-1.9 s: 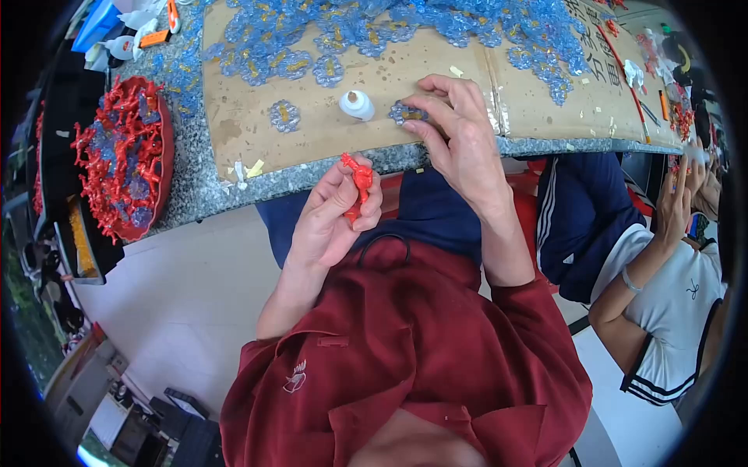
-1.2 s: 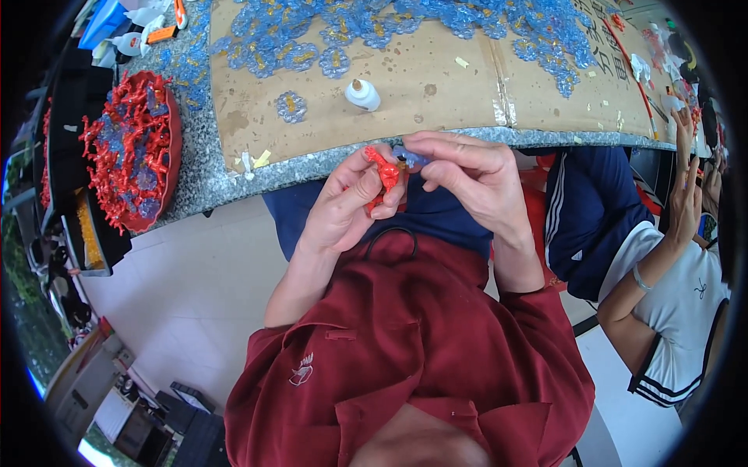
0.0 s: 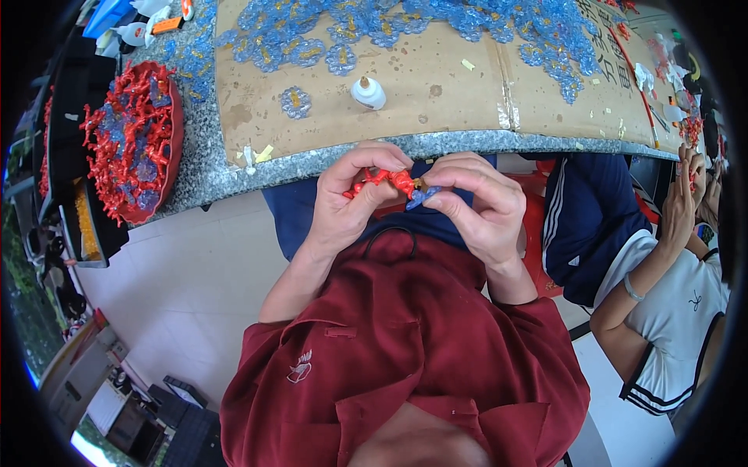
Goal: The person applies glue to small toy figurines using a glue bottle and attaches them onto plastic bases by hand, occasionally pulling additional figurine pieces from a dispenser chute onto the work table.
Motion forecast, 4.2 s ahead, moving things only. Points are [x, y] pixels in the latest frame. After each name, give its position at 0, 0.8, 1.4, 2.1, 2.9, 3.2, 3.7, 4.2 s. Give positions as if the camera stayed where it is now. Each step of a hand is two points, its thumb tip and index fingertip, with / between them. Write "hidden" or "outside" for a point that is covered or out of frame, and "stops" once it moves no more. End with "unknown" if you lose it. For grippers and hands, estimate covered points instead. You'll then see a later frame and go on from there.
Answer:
white glue bottle: [368, 92] [368, 92] [368, 92] [368, 92] [394, 101] [396, 154] [447, 151] [459, 174]
red toy figurine: [392, 180] [385, 199] [401, 191] hidden hidden hidden hidden hidden
blue plastic base: [422, 196] [407, 220] [427, 208] hidden hidden hidden hidden hidden
red toy figurine: hidden hidden hidden hidden [307, 150] [357, 139] [368, 144] [363, 149]
left hand: [393, 185]/[395, 168] [392, 213]/[394, 194] [398, 188]/[412, 179] [84, 152]/[76, 161] [272, 122]/[300, 97] [314, 115]/[360, 97] [365, 151]/[360, 114] [344, 150]/[366, 122]
right hand: [425, 202]/[430, 179] [409, 220]/[418, 203] [427, 200]/[431, 187] [452, 155]/[458, 126] [384, 113]/[391, 82] [372, 164]/[387, 125] [423, 167]/[447, 128] [427, 190]/[452, 147]

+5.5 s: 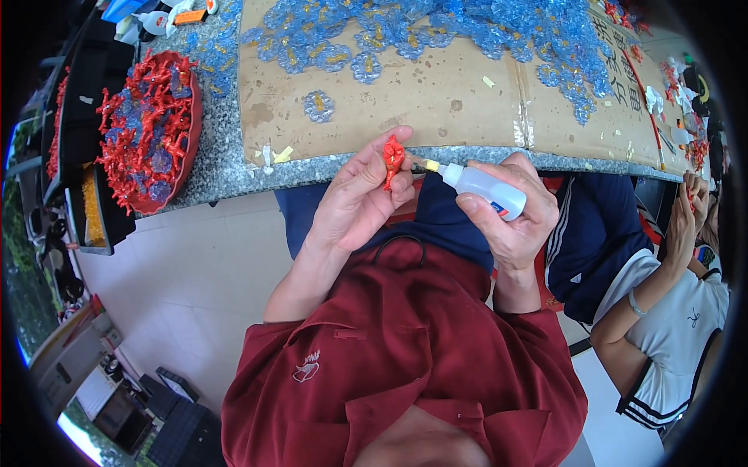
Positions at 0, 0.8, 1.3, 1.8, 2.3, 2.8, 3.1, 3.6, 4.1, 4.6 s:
white glue bottle: [484, 189] [435, 94] stops
red toy figurine: [393, 158] [376, 168] [394, 172] [417, 171] [404, 172] [406, 171] [407, 170] [416, 185] [421, 196] [426, 198]
blue plastic base: hidden hidden [491, 47] [460, 177] [486, 97] stops
blue plastic base: hidden hidden hidden hidden hidden hidden [485, 44] [453, 172] [446, 210] [448, 211]
left hand: [375, 154]/[405, 128] [359, 165]/[380, 146] [376, 169]/[397, 151] [396, 170]/[419, 147] [387, 167]/[406, 152] [390, 167]/[409, 152] [389, 167]/[409, 150] [396, 187]/[421, 165] [416, 199]/[420, 185] [422, 204]/[427, 185]
right hand: [453, 199]/[475, 164] [430, 109]/[441, 84] [498, 61]/[505, 46] [476, 184]/[477, 175] [510, 60]/[516, 53] [489, 55]/[500, 45] [482, 50]/[491, 35] [459, 195]/[459, 153] [449, 216]/[450, 192] [448, 219]/[450, 194]

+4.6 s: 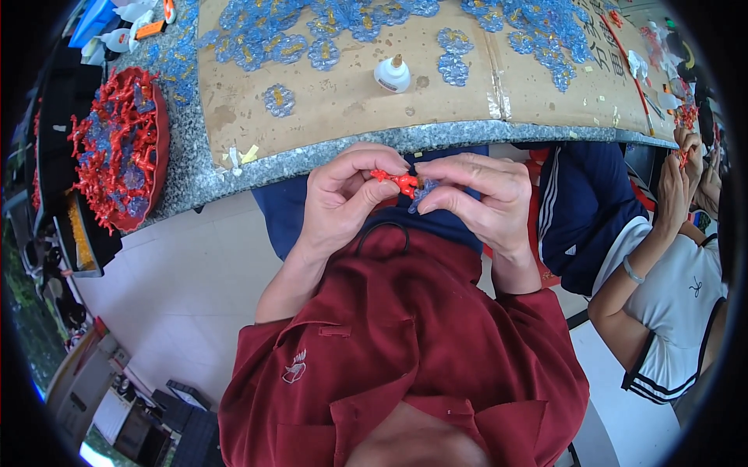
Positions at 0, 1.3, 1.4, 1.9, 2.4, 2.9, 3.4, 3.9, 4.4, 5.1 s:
white glue bottle: [393, 75] [393, 75] [393, 75] [393, 75] [393, 75] [393, 75] [393, 75] [451, 81] [485, 90] [480, 91]
red toy figurine: [399, 182] [407, 196] [405, 197] [136, 220] hidden hidden hidden hidden hidden hidden
blue plastic base: [422, 194] [427, 206] [426, 208] [149, 204] hidden hidden hidden hidden hidden hidden
left hand: [395, 189]/[397, 169] [398, 201]/[400, 194] [400, 202]/[402, 194] [150, 215]/[135, 212] [143, 198]/[117, 201] [150, 200]/[113, 210] [194, 179]/[171, 168] outside outside outside
right hand: [423, 203]/[422, 176] [419, 209]/[424, 193] [419, 210]/[425, 192] [411, 174]/[412, 154] [460, 144]/[458, 132] [465, 110]/[467, 93] [401, 108]/[424, 54] [436, 95]/[450, 69] [463, 98]/[484, 79] [456, 101]/[477, 79]

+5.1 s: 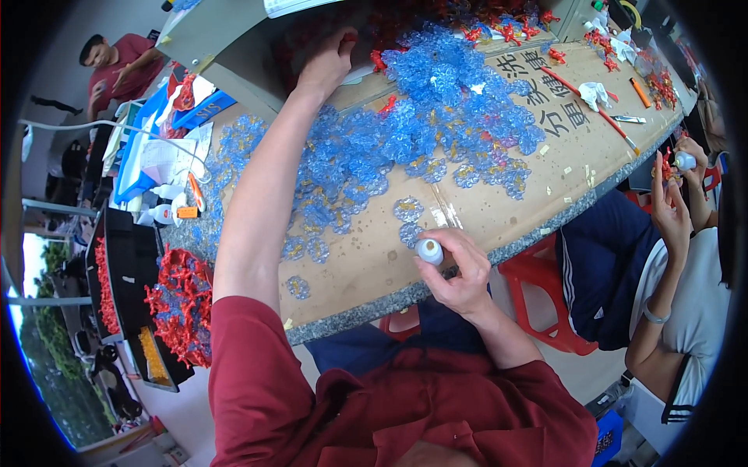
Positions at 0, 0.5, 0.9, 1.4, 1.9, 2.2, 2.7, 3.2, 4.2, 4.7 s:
white glue bottle: [429, 251] [437, 244] [399, 267] [392, 269] [390, 269] [386, 273] [405, 317] [406, 314] [398, 264] [374, 260]
bunch of red toy figurines: [348, 39] [348, 238] [363, 240] stops
red toy figurine: hidden hidden [353, 280] [348, 278] [354, 278] [369, 293] [349, 304] [352, 301] [352, 309] [366, 307]
red toy figurine: hidden hidden hidden [331, 277] [344, 286] [357, 302] [338, 316] [341, 315] [333, 314] [344, 311]
left hand: [356, 44]/[356, 33] [350, 238]/[350, 213] [369, 277]/[337, 235] [362, 287]/[347, 261] [369, 284]/[347, 267] [376, 301]/[369, 279] [335, 301]/[353, 293] [337, 299]/[357, 293] [338, 306]/[358, 296] [348, 305]/[371, 294]
right hand: [422, 257]/[429, 236] [425, 249]/[435, 221] [392, 271]/[399, 242] [386, 271]/[393, 243] [382, 278]/[384, 251] [374, 282]/[375, 254] [396, 320]/[403, 290] [397, 320]/[404, 290] [403, 272]/[405, 247] [421, 198]/[410, 184]

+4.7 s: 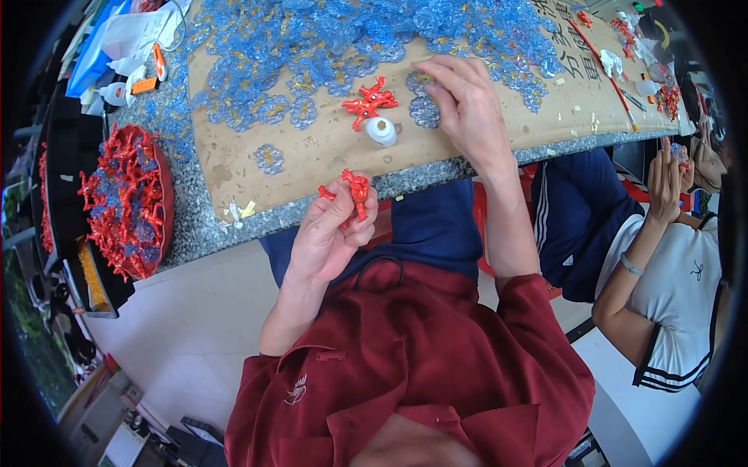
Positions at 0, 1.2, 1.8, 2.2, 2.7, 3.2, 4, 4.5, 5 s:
white glue bottle: [381, 131] [381, 131] [381, 131] [381, 131] [381, 131] [381, 131] [387, 131] [400, 143] [414, 172]
blue plastic base: [421, 82] [415, 222] [415, 227] [404, 241] [400, 245] [399, 248] [351, 165] [321, 139] [322, 154]
red toy figurine: [358, 190] [385, 209] [388, 218] [381, 225] [379, 234] [381, 235] [330, 151] [299, 124] [321, 152]
red toy figurine: [328, 195] [345, 215] [345, 227] [341, 225] [335, 238] [337, 235] [299, 169] [311, 179] [321, 199]
left hand: [336, 186]/[364, 177] [382, 209]/[387, 196] [385, 215]/[389, 202] [385, 225]/[387, 214] [377, 224]/[386, 226] [377, 223]/[389, 224] [317, 154]/[318, 126] [312, 160]/[318, 124] [327, 211]/[336, 177]
right hand: [437, 80]/[429, 62] [421, 223]/[413, 202] [416, 231]/[412, 207] [408, 244]/[414, 224] [404, 250]/[413, 230] [399, 254]/[405, 229] [383, 147]/[393, 116] [398, 155]/[408, 130] [398, 187]/[404, 151]

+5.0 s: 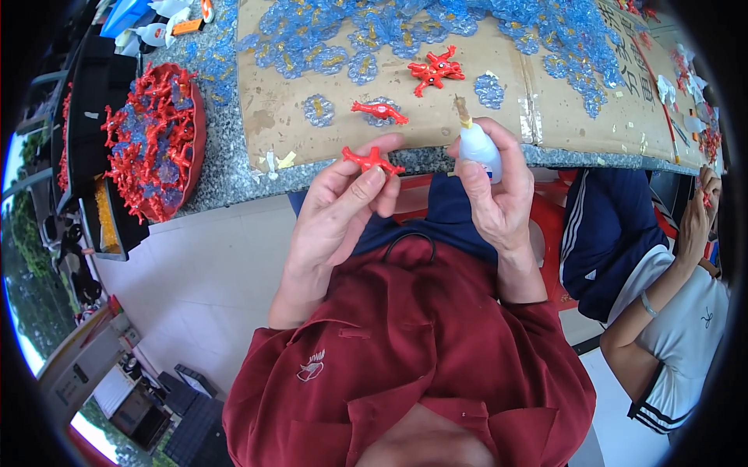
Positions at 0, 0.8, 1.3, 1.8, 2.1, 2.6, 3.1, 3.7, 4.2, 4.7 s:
white glue bottle: [478, 151] [473, 199] [477, 206] [461, 134] [417, 110] stops
red toy figurine: [373, 161] [377, 165] [387, 167] [383, 170] [380, 171] [392, 171] [402, 171] [433, 174] [430, 173] [432, 183]
blue plastic base: hidden hidden hidden hidden hidden hidden [438, 22] [463, 155] [459, 172] [465, 197]
left hand: [379, 175]/[392, 141] [353, 162]/[378, 155] [364, 166]/[389, 151] [363, 170]/[381, 153] [361, 170]/[379, 155] [374, 170]/[389, 156] [384, 171]/[399, 155] [412, 175]/[432, 154] [414, 174]/[431, 156] [427, 192]/[422, 167]
right hand: [457, 164]/[468, 128] [447, 212]/[463, 170] [450, 216]/[467, 177] [448, 147]/[461, 113] [437, 124]/[448, 95] [464, 50]/[455, 31] [447, 27]/[435, 8] [462, 172]/[468, 134] [463, 187]/[454, 145] [465, 200]/[461, 171]

